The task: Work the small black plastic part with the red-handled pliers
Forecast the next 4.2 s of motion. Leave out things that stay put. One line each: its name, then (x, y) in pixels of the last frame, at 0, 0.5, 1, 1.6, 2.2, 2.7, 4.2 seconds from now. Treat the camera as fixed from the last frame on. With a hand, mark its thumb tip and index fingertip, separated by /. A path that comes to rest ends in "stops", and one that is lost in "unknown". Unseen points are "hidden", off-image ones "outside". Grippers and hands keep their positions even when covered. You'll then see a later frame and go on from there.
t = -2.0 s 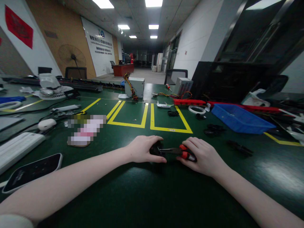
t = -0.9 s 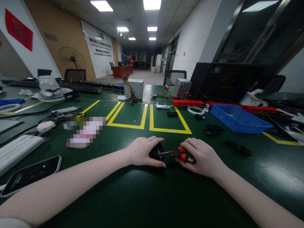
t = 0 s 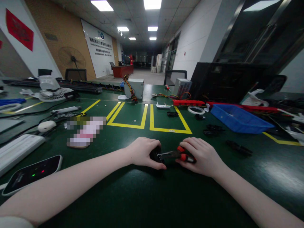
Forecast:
left hand: (165, 169)/(159, 152) (165, 169)/(159, 151) (165, 168)/(160, 150) (165, 169)/(165, 134) (165, 165)/(165, 135) (165, 165)/(165, 137) (165, 166)/(166, 140)

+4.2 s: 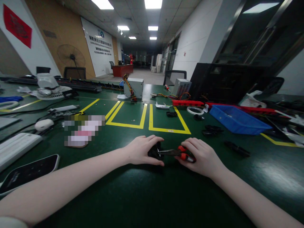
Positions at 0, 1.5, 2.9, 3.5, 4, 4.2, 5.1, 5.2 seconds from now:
red-handled needle-nose pliers: (178, 153) (177, 154) (173, 157) (176, 154) stops
left hand: (164, 165)/(164, 140) (161, 165)/(164, 134) (161, 170)/(163, 146) (163, 168)/(163, 146) (163, 170)/(163, 147) (164, 170)/(163, 147) (163, 170)/(159, 152) (163, 170)/(160, 152)
right hand: (179, 155)/(180, 146) (177, 159)/(178, 149) (175, 162)/(175, 153) (181, 160)/(177, 148) (177, 160)/(177, 149) stops

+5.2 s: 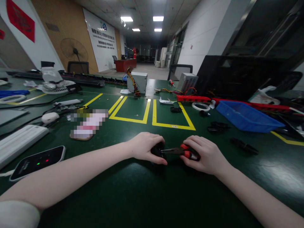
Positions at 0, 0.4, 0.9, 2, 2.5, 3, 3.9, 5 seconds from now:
left hand: (167, 165)/(163, 147) (168, 163)/(162, 146) (167, 162)/(168, 136) (167, 165)/(169, 136) (167, 164)/(170, 137) (166, 162)/(172, 132) (167, 162)/(170, 135) (167, 168)/(172, 139)
right hand: (183, 155)/(182, 146) (182, 154)/(183, 144) (182, 153)/(184, 144) (182, 154)/(183, 144) (182, 153)/(184, 143) (182, 154)/(183, 145) (187, 151)/(184, 143) (189, 151)/(182, 142)

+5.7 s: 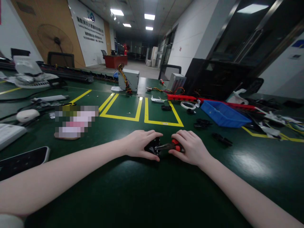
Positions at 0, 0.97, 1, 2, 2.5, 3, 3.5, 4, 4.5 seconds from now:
left hand: (159, 161)/(163, 135) (159, 160)/(164, 137) (159, 160)/(164, 137) (159, 156)/(162, 136) (158, 163)/(158, 143) (154, 167)/(156, 146) (154, 162)/(159, 144) (153, 157)/(161, 139) (155, 159)/(159, 141)
right hand: (168, 150)/(171, 139) (168, 148)/(173, 142) (167, 149)/(173, 142) (168, 148)/(174, 143) (168, 151)/(172, 145) (169, 151)/(169, 144) (169, 151)/(171, 142) stops

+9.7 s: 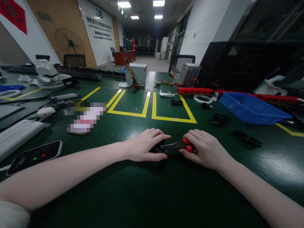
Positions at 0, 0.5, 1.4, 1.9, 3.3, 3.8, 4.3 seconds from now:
red-handled needle-nose pliers: (182, 145) (182, 144) (180, 146) (184, 144) (183, 151) (187, 141) (183, 147)
small black plastic part: (159, 148) (159, 149) (156, 150) (174, 137) (176, 139) (152, 143) (154, 147)
left hand: (166, 157)/(172, 137) (166, 161)/(172, 141) (165, 164)/(174, 140) (186, 148)/(186, 142) (187, 151)/(177, 149) (160, 141)/(159, 124) (161, 160)/(163, 135)
right hand: (180, 148)/(184, 142) (181, 147)/(183, 138) (178, 148)/(184, 137) (178, 144)/(182, 133) (183, 146)/(175, 129) (192, 139)/(191, 129) (185, 149)/(186, 136)

